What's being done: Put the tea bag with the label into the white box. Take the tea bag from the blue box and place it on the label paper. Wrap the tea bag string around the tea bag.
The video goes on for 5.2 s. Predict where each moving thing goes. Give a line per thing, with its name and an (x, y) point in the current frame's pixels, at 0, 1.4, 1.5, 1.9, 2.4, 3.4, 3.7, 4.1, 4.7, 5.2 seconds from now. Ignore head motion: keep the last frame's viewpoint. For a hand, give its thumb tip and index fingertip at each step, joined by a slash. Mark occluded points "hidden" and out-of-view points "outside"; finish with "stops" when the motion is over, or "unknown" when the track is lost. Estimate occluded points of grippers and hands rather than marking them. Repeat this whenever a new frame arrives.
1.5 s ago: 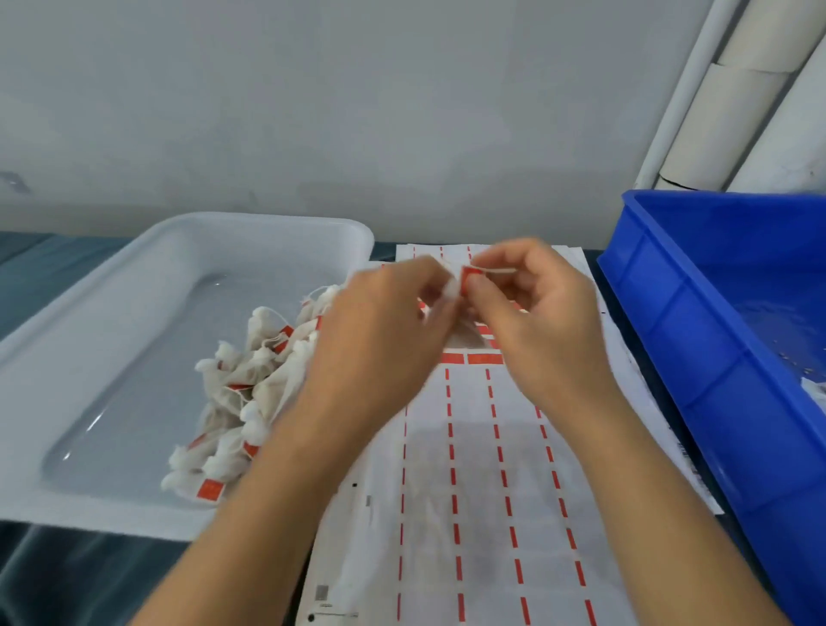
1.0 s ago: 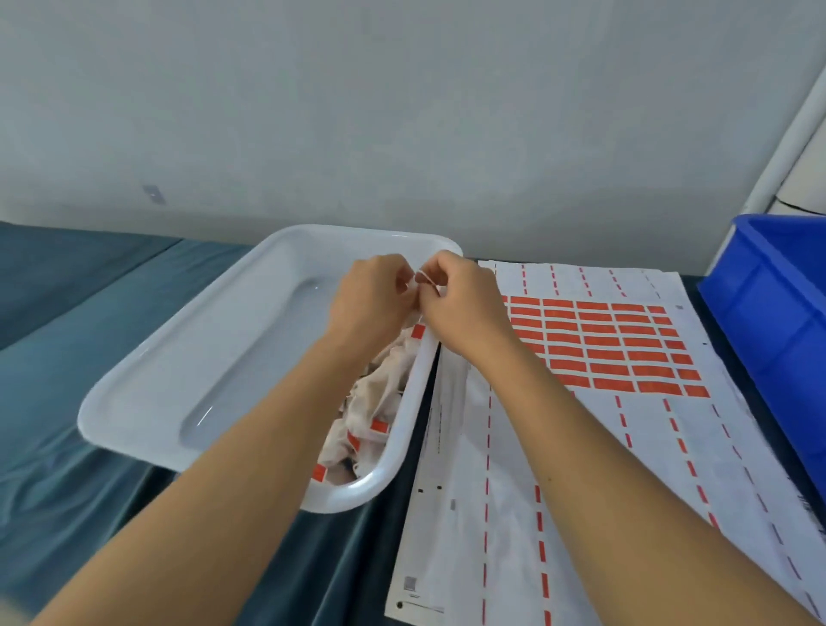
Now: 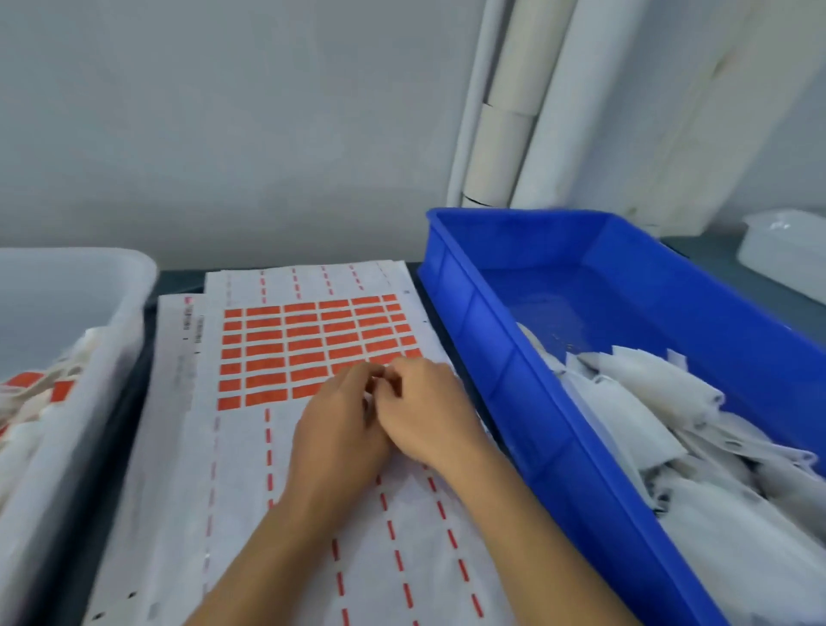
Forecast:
white tea bag with string: hidden (550, 312) (550, 286) (351, 342) (311, 412) (300, 406) (301, 395) (299, 387) (311, 402) (320, 426)
left hand: (394, 397)/(396, 375) (401, 401)/(393, 371) (398, 389)/(390, 359) (340, 347)/(320, 311) (307, 380)/(291, 350) (299, 365)/(310, 400) (317, 376)/(334, 403) (303, 375)/(325, 415) (322, 385)/(341, 433) (317, 395)/(339, 410)
right hand: (376, 378)/(374, 394) (562, 286)/(583, 302) (558, 247)/(563, 264) (333, 302)/(339, 318) (265, 383)/(268, 372) (288, 306)/(272, 298) (334, 267)/(321, 255) (372, 289)/(360, 281) (324, 382)/(310, 383) (333, 376)/(329, 372)

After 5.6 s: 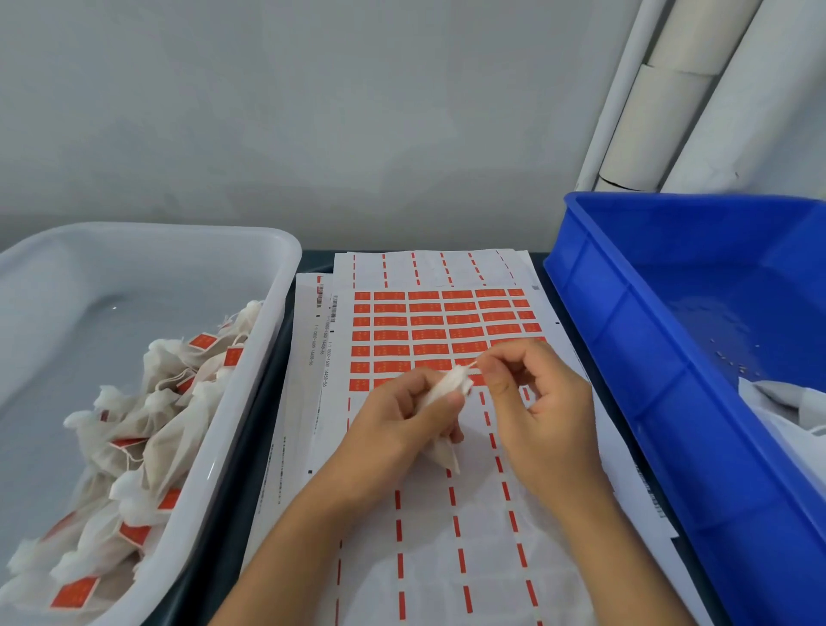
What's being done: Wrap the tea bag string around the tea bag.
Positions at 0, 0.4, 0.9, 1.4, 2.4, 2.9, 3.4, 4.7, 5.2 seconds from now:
white tea bag with string: (444, 410) (436, 404) (439, 414) (435, 408) (432, 397) (431, 397) (441, 409) stops
left hand: (467, 386)/(469, 398) (438, 367)/(463, 395) (472, 402)/(473, 415) (459, 399)/(461, 404) (453, 380)/(462, 385) (444, 380)/(452, 395) (459, 380)/(469, 407) (446, 381)/(468, 397) (457, 379)/(470, 371)
right hand: (483, 363)/(482, 360) (472, 372)/(474, 366) (457, 382)/(451, 380) (457, 385)/(458, 388) (455, 386)/(449, 387) (456, 386)/(445, 378) (466, 381)/(465, 376) (451, 404)/(459, 390) (464, 384)/(473, 387)

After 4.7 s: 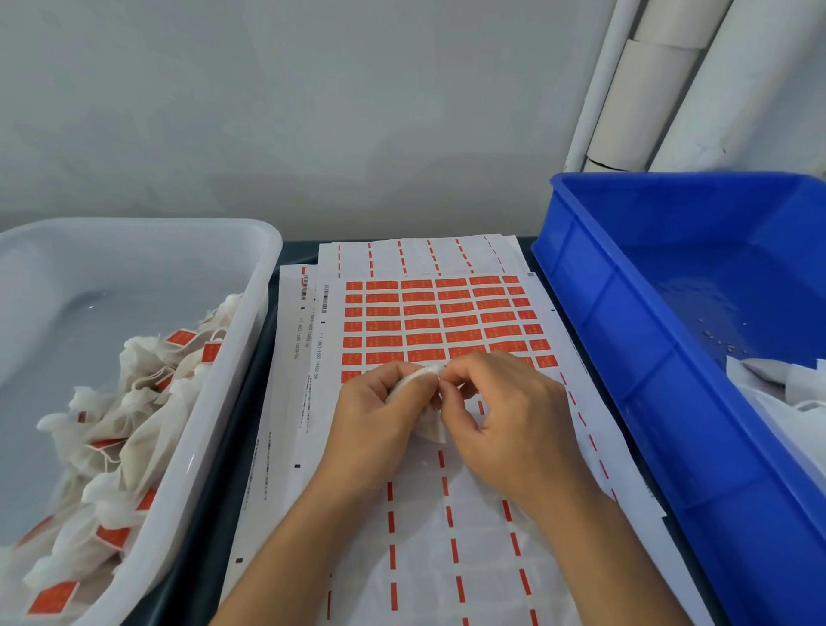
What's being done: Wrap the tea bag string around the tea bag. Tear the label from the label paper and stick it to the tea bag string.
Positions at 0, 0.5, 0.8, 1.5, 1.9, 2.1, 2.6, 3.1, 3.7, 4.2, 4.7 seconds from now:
white tea bag with string: (423, 400) (428, 401) (420, 391) (409, 391) (407, 389) (410, 389) (412, 396) (407, 406) (410, 409) (427, 418) (428, 418)
left hand: (431, 369)/(453, 385) (441, 366)/(454, 359) (459, 382)/(456, 371) (452, 379)/(443, 367) (448, 369)/(439, 360) (449, 368)/(447, 360) (452, 374)/(460, 375) (453, 374)/(463, 384) (399, 348)/(416, 362) (425, 359)/(438, 376) (429, 361)/(440, 376)
right hand: (436, 392)/(444, 378) (447, 371)/(456, 374) (462, 357)/(462, 358) (478, 356)/(468, 346) (447, 373)/(439, 330) (443, 375)/(439, 344) (462, 370)/(467, 369) (471, 355)/(472, 355) (483, 369)/(532, 350) (477, 361)/(524, 347) (495, 358)/(527, 348)

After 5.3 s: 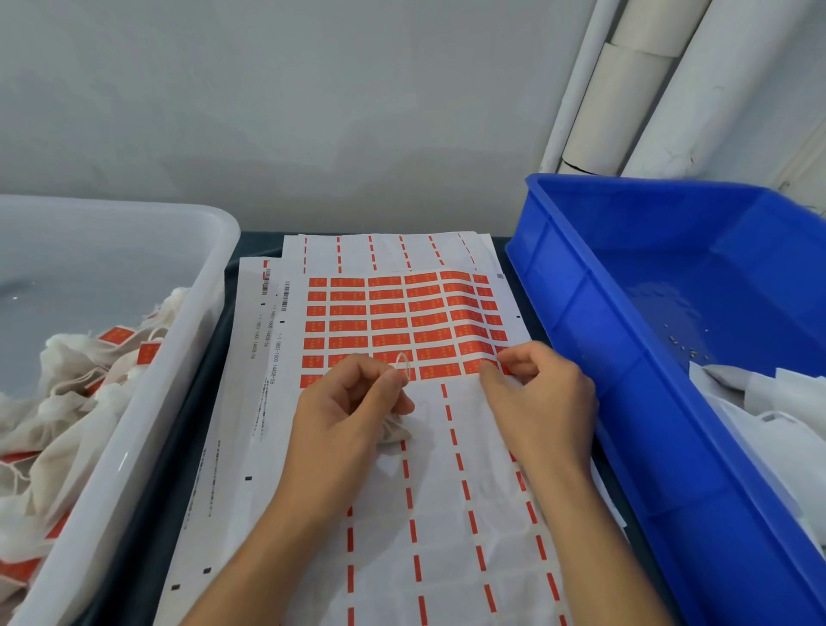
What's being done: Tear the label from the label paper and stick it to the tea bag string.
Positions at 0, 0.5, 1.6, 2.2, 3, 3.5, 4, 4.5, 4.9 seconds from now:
white tea bag with string: (392, 427) (394, 429) (395, 428) (391, 431) (382, 448) (379, 446) (377, 448) stops
small red sticker label: (480, 365) (480, 364) (502, 345) (489, 333) (464, 331) (447, 346) (459, 338) (415, 363) (413, 364)
right hand: (481, 357)/(501, 355) (487, 354)/(500, 356) (503, 343)/(515, 350) (511, 320)/(503, 331) (450, 347)/(451, 321) (418, 363)/(447, 326) (464, 339)/(446, 341) (415, 370)/(404, 372) (414, 371)/(407, 367)

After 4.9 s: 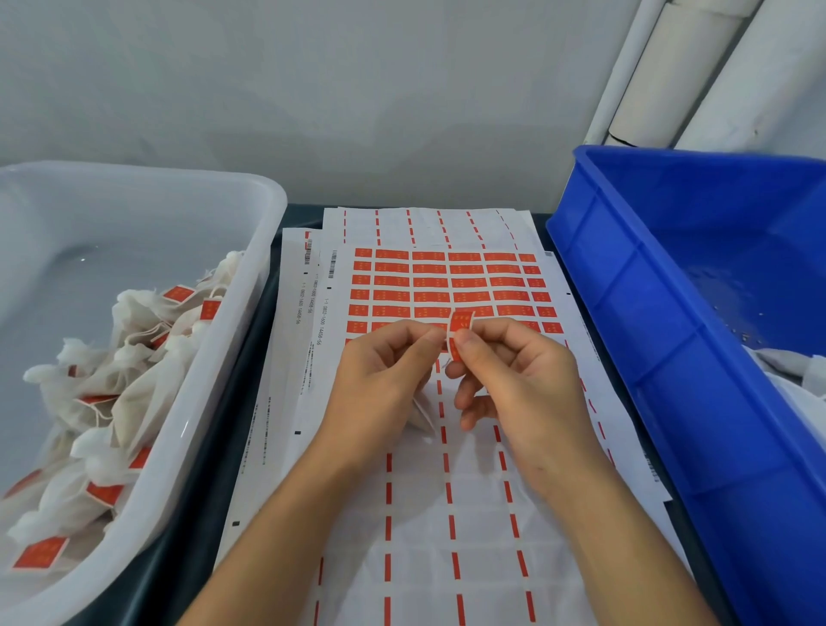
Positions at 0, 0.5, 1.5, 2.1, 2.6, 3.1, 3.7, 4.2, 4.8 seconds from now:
white tea bag with string: (421, 413) (418, 416) (414, 409) (419, 417) (420, 418) (401, 361) hidden hidden hidden
small red sticker label: (460, 329) (454, 334) (442, 324) (453, 336) (455, 339) (466, 347) (463, 355) stops
left hand: (438, 327)/(457, 351) (435, 331)/(453, 352) (431, 319)/(448, 351) (447, 336)/(457, 351) (451, 337)/(460, 349) (466, 358)/(443, 356) (465, 351)/(463, 331) (466, 349)/(463, 340) (457, 346)/(463, 345)
right hand: (460, 336)/(453, 332) (455, 342)/(454, 338) (478, 348)/(458, 313) (474, 342)/(466, 343) (466, 345)/(462, 342) (472, 348)/(470, 347) (478, 339)/(475, 344) (475, 336)/(474, 330) (476, 336)/(477, 332)

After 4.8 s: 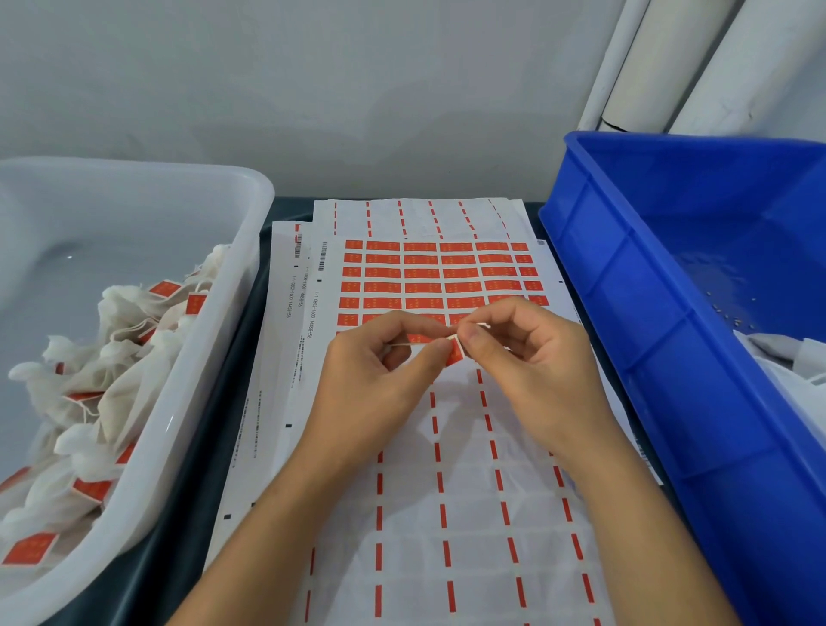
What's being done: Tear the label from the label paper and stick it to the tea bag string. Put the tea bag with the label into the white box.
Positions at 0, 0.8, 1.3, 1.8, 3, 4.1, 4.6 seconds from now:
white tea bag with string: hidden hidden hidden hidden hidden (400, 397) (178, 302)
small red sticker label: (453, 350) (456, 348) (455, 348) (449, 348) (455, 363) (458, 331) (187, 264)
left hand: (446, 336)/(452, 335) (444, 333)/(451, 341) (443, 334)/(450, 343) (436, 334)/(447, 347) (439, 341)/(451, 354) (420, 331)/(425, 315) (136, 235)/(150, 221)
right hand: (465, 325)/(465, 321) (468, 324)/(468, 318) (469, 324)/(467, 321) (448, 356)/(446, 326) (461, 339)/(447, 347) (464, 321)/(465, 316) (186, 251)/(187, 247)

